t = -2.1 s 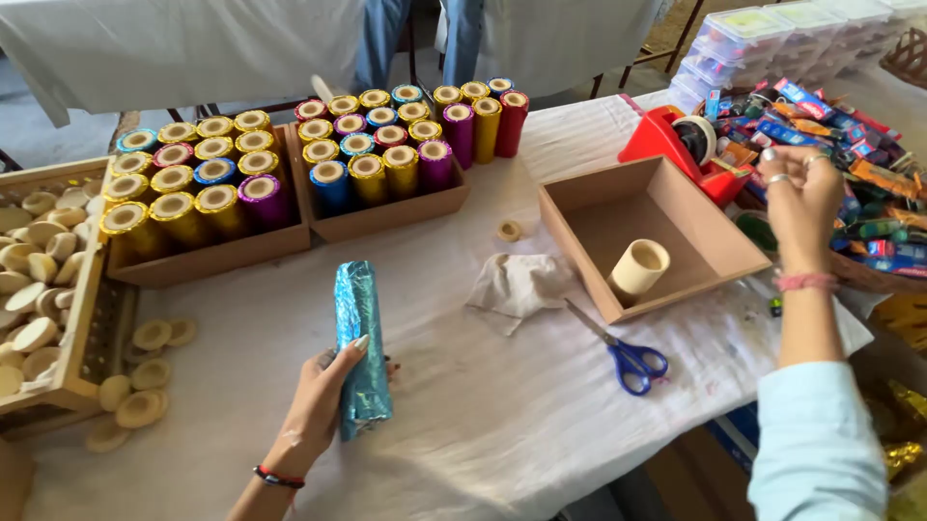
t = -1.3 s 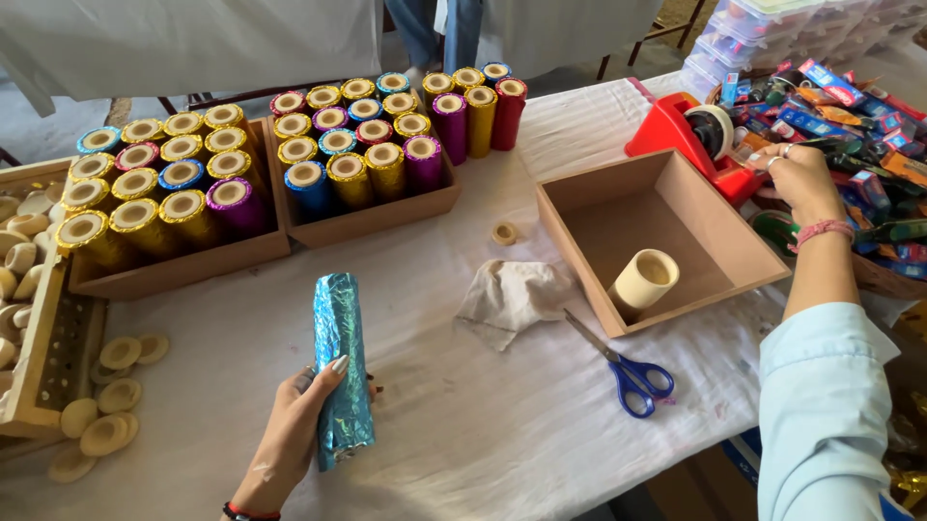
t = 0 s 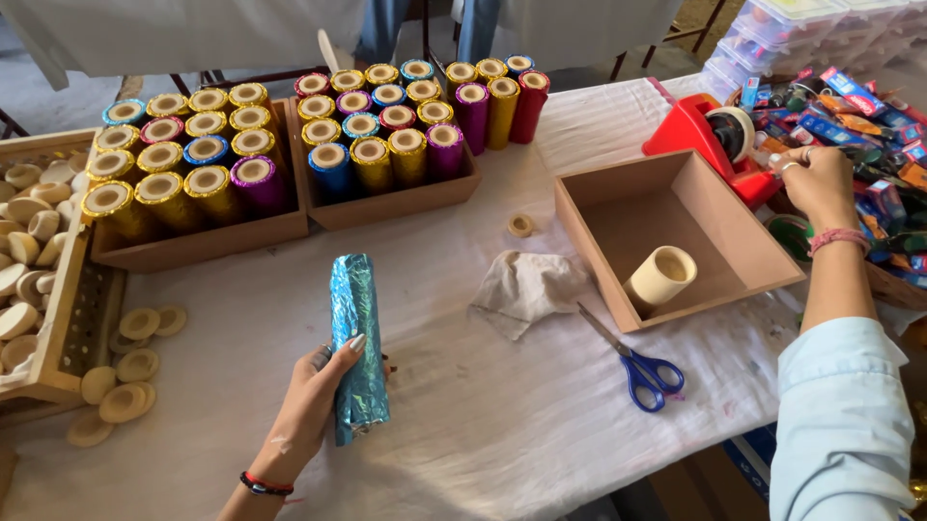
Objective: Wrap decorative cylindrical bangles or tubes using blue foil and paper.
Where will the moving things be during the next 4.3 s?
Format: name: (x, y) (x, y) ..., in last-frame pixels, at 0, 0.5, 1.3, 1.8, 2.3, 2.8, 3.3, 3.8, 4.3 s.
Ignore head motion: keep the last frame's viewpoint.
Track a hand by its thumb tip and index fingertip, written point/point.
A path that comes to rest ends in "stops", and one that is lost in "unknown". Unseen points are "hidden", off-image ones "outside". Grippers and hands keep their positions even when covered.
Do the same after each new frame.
right hand: (777, 159)/(779, 164) (785, 160)/(788, 164) (790, 173)/(796, 168) (808, 181)/(823, 179) (817, 162)/(813, 170) (775, 158)/(783, 184) (788, 166)/(782, 171) (788, 183)/(782, 187) (815, 165)/(791, 193)

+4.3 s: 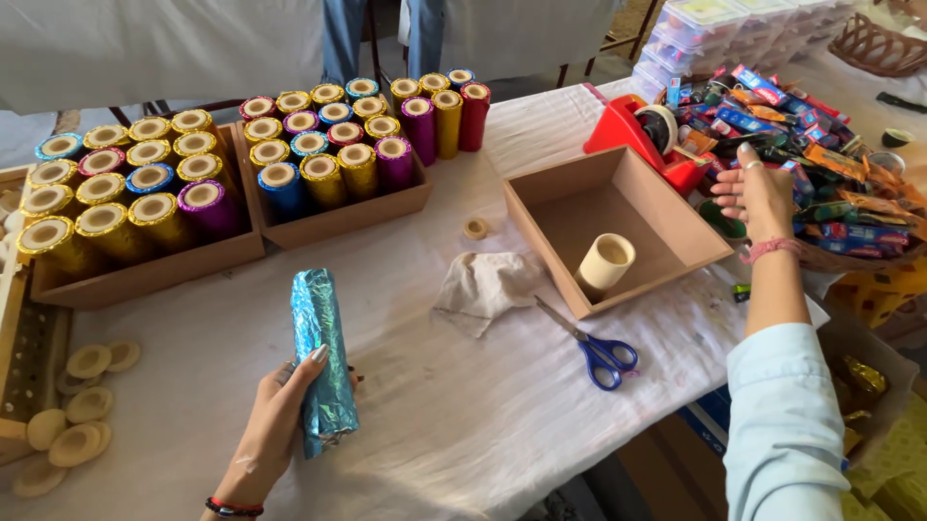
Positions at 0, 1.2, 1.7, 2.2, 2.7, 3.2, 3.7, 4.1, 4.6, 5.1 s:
blue foil-wrapped tube: (322, 360) (325, 361) (330, 357) (334, 356) (327, 364) (334, 366) (333, 372) (329, 371) (339, 367) (299, 341)
left hand: (319, 354)/(333, 364) (322, 356)/(336, 366) (328, 351)/(347, 364) (341, 356)/(349, 356) (345, 364)/(337, 354) (358, 370)/(336, 355) (357, 377)/(334, 357) (354, 375)/(334, 359) (356, 373)/(346, 354) (328, 362)/(317, 342)
right hand: (738, 149)/(722, 177) (714, 164)/(710, 171) (715, 178)/(713, 182) (562, 227)/(531, 217) (347, 351)/(349, 350) (347, 348)/(358, 348) (345, 356)/(358, 353) (348, 356)/(369, 337) (354, 349)/(361, 319) (332, 405)/(335, 328)

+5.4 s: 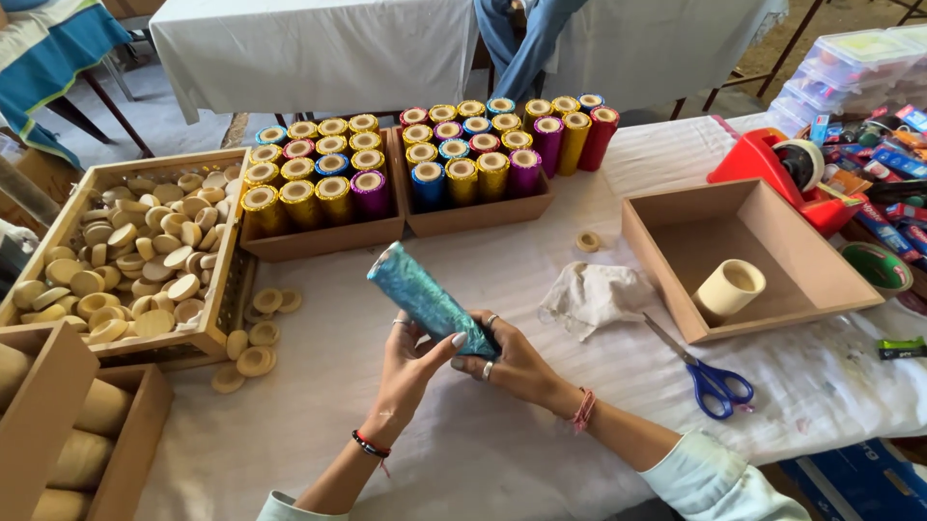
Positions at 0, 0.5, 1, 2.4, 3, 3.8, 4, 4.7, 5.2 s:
blue foil-wrapped tube: (432, 304) (444, 322) (445, 314) (491, 309) (498, 311) (479, 322) stops
left hand: (458, 337)/(440, 306) (471, 349)/(447, 319) (468, 344)/(443, 310) (480, 364)/(476, 332) (442, 349)/(432, 304) (469, 336)/(448, 308) (472, 344)/(452, 313) (476, 347)/(458, 312) (485, 349)/(464, 324)
right hand: (455, 365)/(458, 320) (480, 344)/(470, 307) (489, 331)/(496, 292) (487, 331)/(486, 305) (493, 330)/(499, 295) (477, 347)/(481, 317) (475, 345)/(486, 316) (479, 349)/(476, 299) (479, 351)/(473, 302)

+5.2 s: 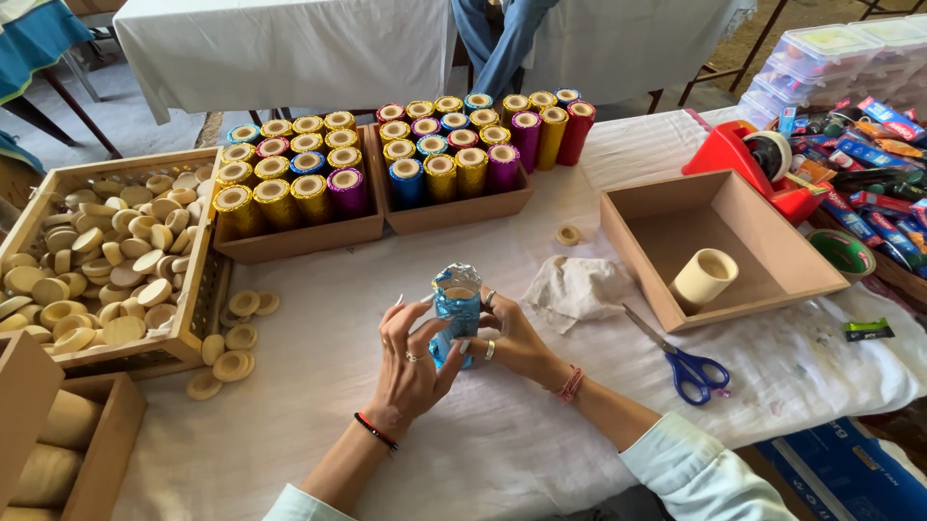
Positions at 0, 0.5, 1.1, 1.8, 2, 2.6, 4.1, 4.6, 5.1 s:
left hand: (464, 343)/(442, 317) (461, 340)/(452, 305) (455, 333)/(447, 309) (458, 340)/(442, 316) (459, 343)/(445, 315) (460, 339)/(445, 313) (468, 344)/(448, 301) (467, 349)/(440, 299) (462, 346)/(433, 291)
right hand: (458, 344)/(451, 296) (456, 345)/(453, 309) (453, 347)/(470, 284) (454, 343)/(457, 310) (456, 346)/(460, 316) (457, 349)/(462, 308) (456, 347)/(462, 302) (456, 350)/(462, 304) (462, 350)/(464, 316)

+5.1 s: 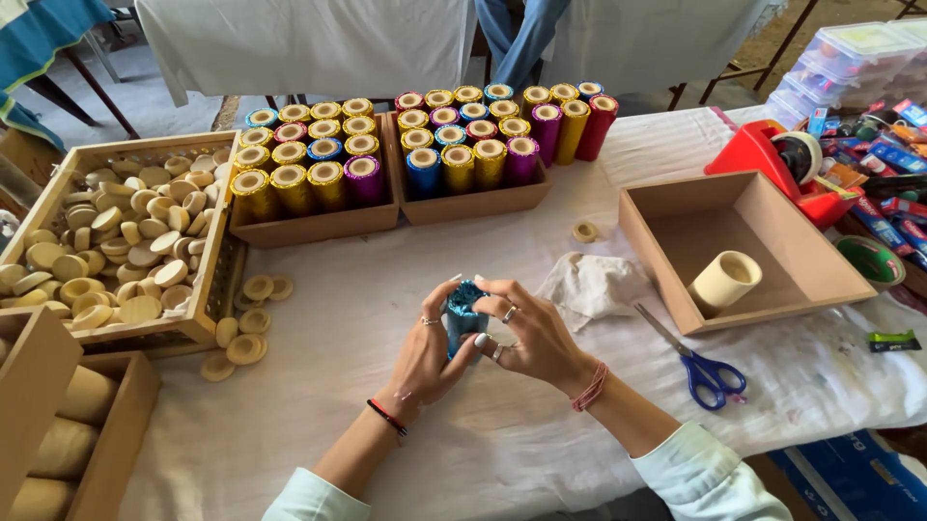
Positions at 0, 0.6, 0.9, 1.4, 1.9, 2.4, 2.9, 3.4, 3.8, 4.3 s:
blue foil-wrapped tube: (465, 317) (482, 303) (511, 270) (467, 323) (462, 317) (461, 335) (477, 306) (465, 333) (468, 335) (466, 318)
left hand: (476, 338)/(448, 281) (490, 346)/(449, 278) (452, 315)/(443, 291) (474, 345)/(460, 297) (472, 332)/(456, 287) (433, 301)/(458, 291) (487, 344)/(461, 300) (483, 344)/(459, 324) (483, 342)/(466, 327) (482, 338)/(463, 305)
right hand: (476, 342)/(480, 308) (490, 296)/(500, 279) (553, 251)/(543, 253) (482, 317)/(454, 331) (488, 342)/(476, 276) (453, 370)/(466, 286) (465, 342)/(488, 270) (458, 356)/(469, 281) (461, 363)/(472, 286) (463, 360)/(471, 294)

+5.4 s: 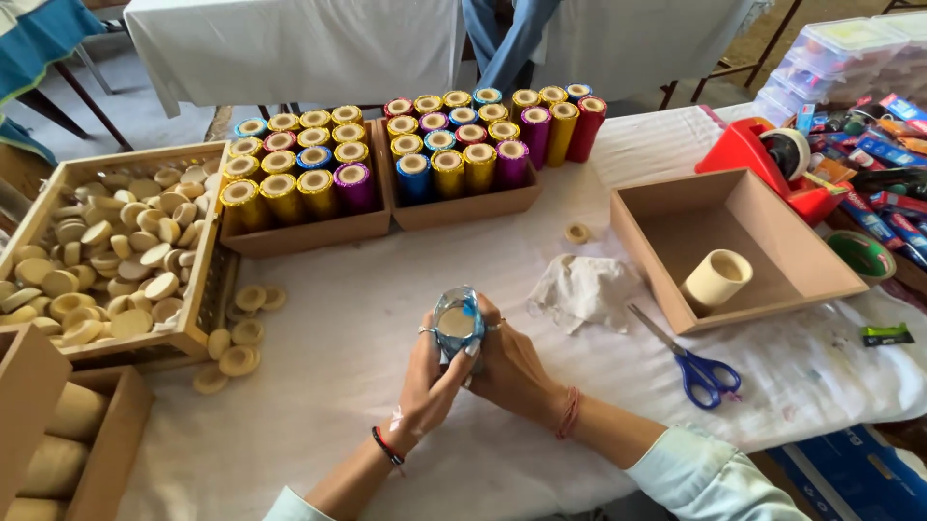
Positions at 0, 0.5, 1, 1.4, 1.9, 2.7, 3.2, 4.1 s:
blue foil-wrapped tube: (458, 324) (440, 324) (445, 336) (448, 337) (447, 340) (454, 344) (446, 345) (454, 355)
left hand: (472, 346)/(461, 310) (439, 339)/(443, 307) (437, 336)/(449, 319) (439, 338)/(448, 315) (438, 337)/(451, 316) (442, 334)/(465, 303) (470, 341)/(450, 292) (447, 313)/(462, 278)
right hand: (452, 367)/(476, 291) (442, 372)/(463, 296) (446, 339)/(455, 303) (471, 298)/(462, 288) (477, 320)/(469, 322) (468, 327)/(430, 324) (461, 332)/(436, 319) (447, 337)/(436, 326)

